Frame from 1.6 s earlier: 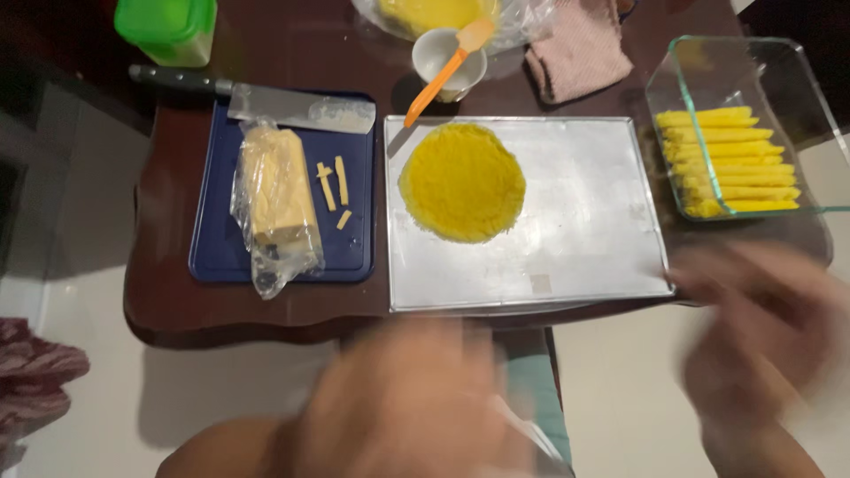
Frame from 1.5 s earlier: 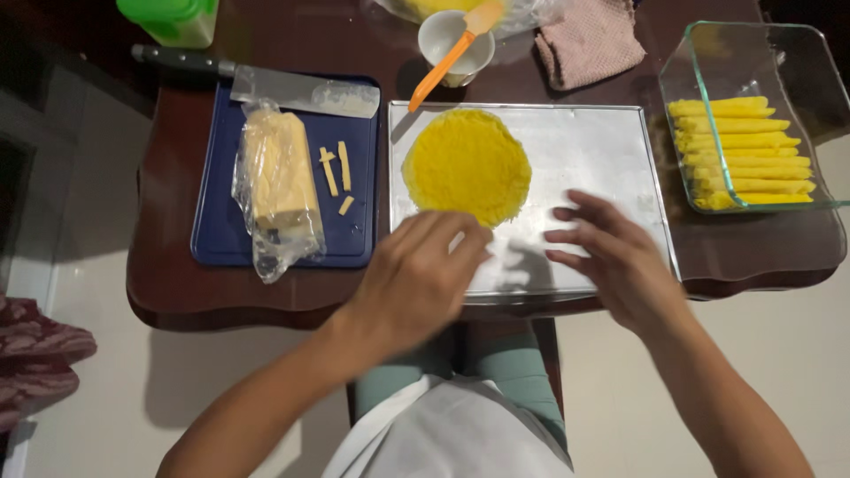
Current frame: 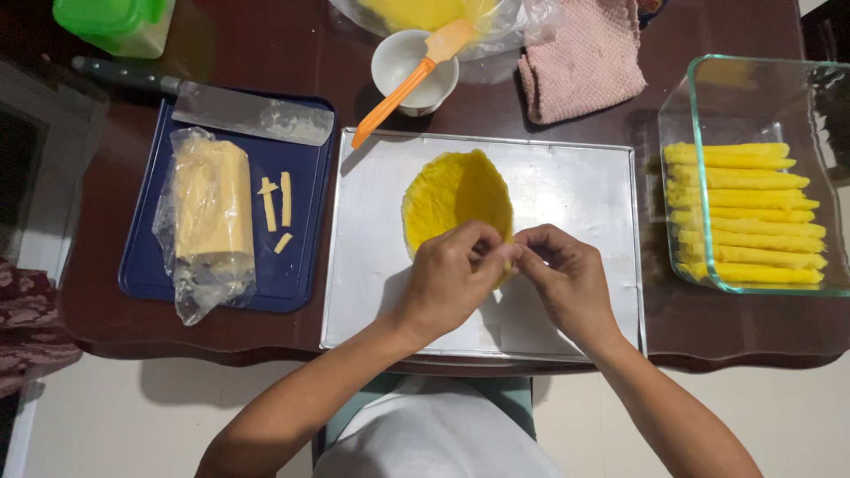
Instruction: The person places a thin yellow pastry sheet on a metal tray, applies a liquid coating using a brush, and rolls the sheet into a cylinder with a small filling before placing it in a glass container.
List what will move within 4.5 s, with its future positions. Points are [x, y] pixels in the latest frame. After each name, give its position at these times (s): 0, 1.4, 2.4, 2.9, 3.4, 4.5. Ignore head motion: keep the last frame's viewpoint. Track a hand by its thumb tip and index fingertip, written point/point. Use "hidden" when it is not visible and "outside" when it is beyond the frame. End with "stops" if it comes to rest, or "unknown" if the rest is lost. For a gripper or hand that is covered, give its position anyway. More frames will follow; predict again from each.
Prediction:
thin yellow pastry sheet: hidden [575, 204] [684, 179] [525, 147] outside [366, 1]
clear plastic bag of pastry sheets: [438, 16] [438, 16] [438, 16] [438, 16] [438, 16] outside
left hand: [509, 253]/[499, 249] [409, 218]/[416, 221] [399, 218]/[411, 223] [407, 184]/[382, 115] outside outside
right hand: [516, 252]/[511, 251] [624, 177]/[587, 167] [750, 150]/[708, 134] [585, 78]/[548, 96] outside outside

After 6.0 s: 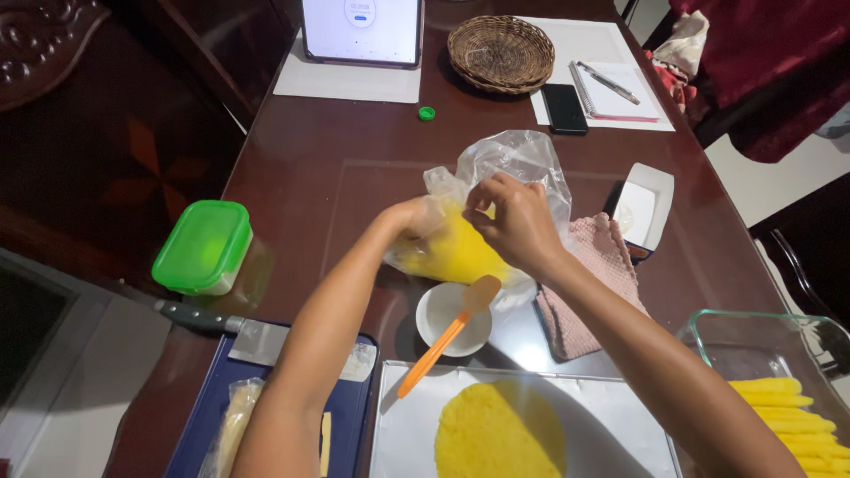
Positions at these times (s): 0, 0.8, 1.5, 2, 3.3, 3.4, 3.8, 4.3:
thin yellow pastry sheet: [499, 433] [499, 433] [498, 419] [510, 432] [529, 447] [527, 444] [527, 440] [519, 436]
left hand: [438, 209]/[434, 200] [422, 193]/[414, 191] outside outside outside outside outside outside
right hand: [465, 218]/[473, 212] [571, 342]/[572, 326] outside outside outside outside outside outside

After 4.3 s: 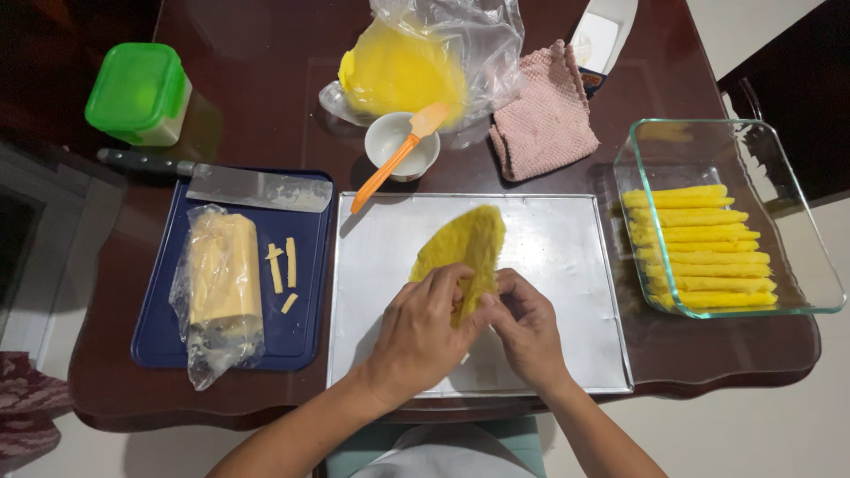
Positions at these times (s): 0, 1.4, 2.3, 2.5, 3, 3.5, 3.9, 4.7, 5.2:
thin yellow pastry sheet: [464, 252] [452, 265] [404, 264] [387, 238] [322, 208] [479, 293] stops
thin yellow pastry sheet: hidden hidden [479, 299] [488, 289] [516, 299] hidden hidden hidden hidden
left hand: [486, 308]/[464, 279] [461, 269]/[453, 253] [410, 245]/[410, 244] [374, 216]/[380, 211] [299, 189]/[299, 187] [472, 322]/[473, 306] [482, 349]/[477, 340] [481, 350]/[481, 342] [480, 355]/[474, 351]
right hand: [485, 301]/[487, 304] [471, 292]/[461, 275] [475, 288]/[459, 274] [495, 289]/[481, 272] [526, 299]/[527, 278] [528, 328]/[493, 305] [491, 356]/[483, 351] [486, 357]/[482, 356] [482, 359]/[473, 362]

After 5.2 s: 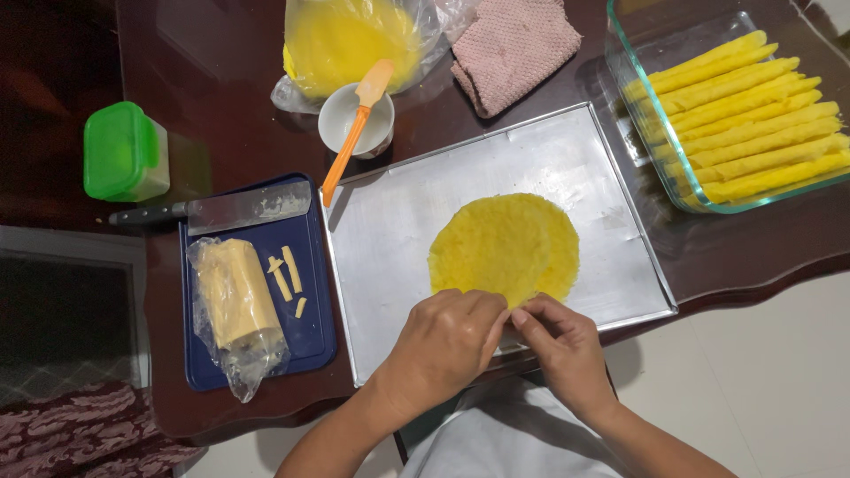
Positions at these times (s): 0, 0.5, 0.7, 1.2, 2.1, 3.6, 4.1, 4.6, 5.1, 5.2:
thin yellow pastry sheet: [497, 248] [488, 249] [487, 250] [490, 255] [490, 246] [466, 231] [461, 229] [454, 231] [456, 243] [455, 243]
left hand: [501, 319]/[494, 317] [491, 322]/[478, 326] [489, 321]/[483, 318] [482, 301]/[476, 296] [501, 299]/[500, 294] [484, 281]/[479, 275] [481, 274]/[476, 262] [490, 267]/[466, 245] [476, 277]/[454, 228] [481, 286]/[453, 226]
right hand: [519, 317]/[511, 322] [503, 323]/[503, 324] [503, 320]/[505, 324] [505, 319]/[507, 324] [511, 299]/[518, 292] [508, 273]/[506, 267] [490, 261]/[495, 239] [485, 266]/[482, 243] [486, 267]/[483, 241] [487, 265]/[489, 237]

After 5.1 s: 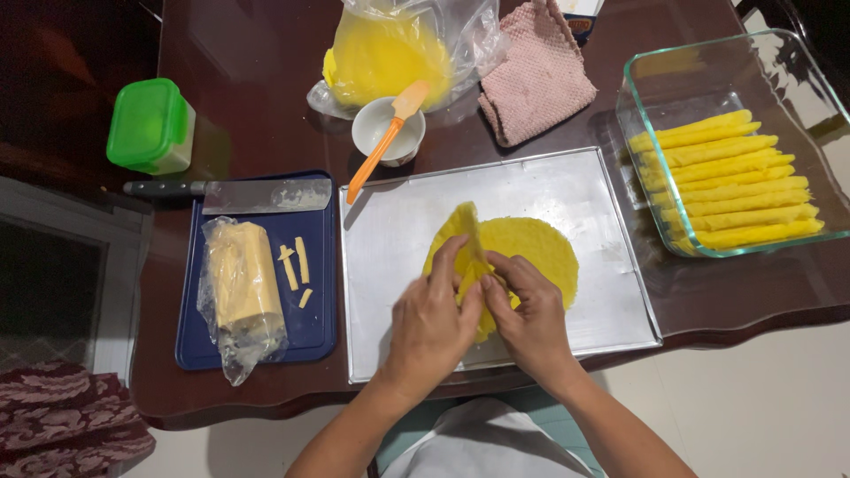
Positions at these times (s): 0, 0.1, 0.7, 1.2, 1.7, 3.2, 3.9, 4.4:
thin yellow pastry sheet: [461, 252] [459, 252] [471, 257] [477, 254] [483, 259] [479, 252] [480, 252] [483, 265]
left hand: [475, 285]/[461, 238] [478, 295]/[460, 236] [463, 279]/[447, 226] [474, 294]/[460, 240] [468, 283]/[453, 236] [478, 295]/[462, 243] stops
right hand: [485, 279]/[484, 255] [487, 277]/[490, 252] [505, 285]/[504, 290] [494, 289]/[497, 298] [502, 289]/[500, 298] [486, 312]/[497, 306] [490, 312]/[493, 304] [488, 311]/[510, 290]

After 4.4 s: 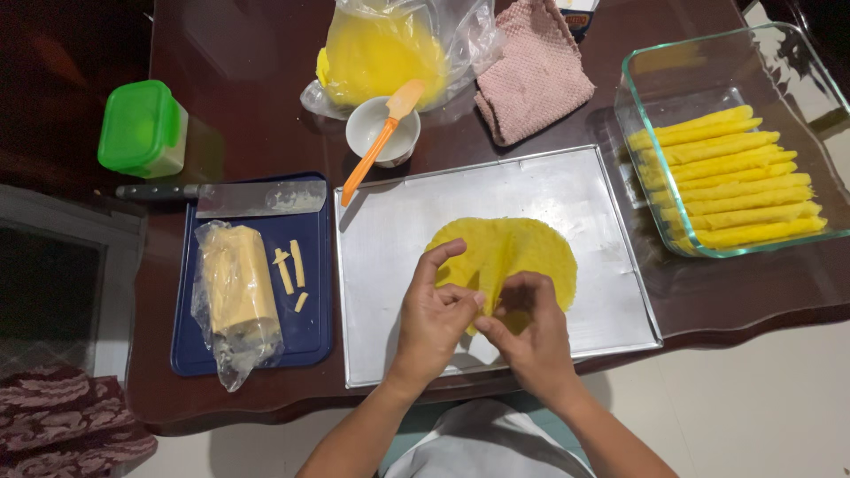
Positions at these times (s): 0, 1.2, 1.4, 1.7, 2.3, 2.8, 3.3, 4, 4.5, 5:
thin yellow pastry sheet: [481, 266] [471, 316] [449, 311] [475, 323] [471, 318] [466, 321] [468, 324] [458, 331] [475, 317] [478, 324]
left hand: [479, 298]/[462, 248] [431, 276]/[430, 244] [443, 255]/[437, 235] [494, 291]/[464, 259] [461, 284]/[460, 257] [467, 283]/[462, 271] [459, 286]/[456, 262] [476, 285]/[462, 289] [467, 280]/[452, 281] [471, 288]/[458, 287]
right hand: [487, 312]/[509, 291] [480, 277]/[475, 265] [487, 282]/[477, 267] [485, 290]/[478, 272] [481, 288]/[476, 270] [479, 293]/[472, 272] [476, 298]/[468, 274] [485, 305]/[477, 275] [503, 304]/[497, 271] [502, 281]/[490, 271]

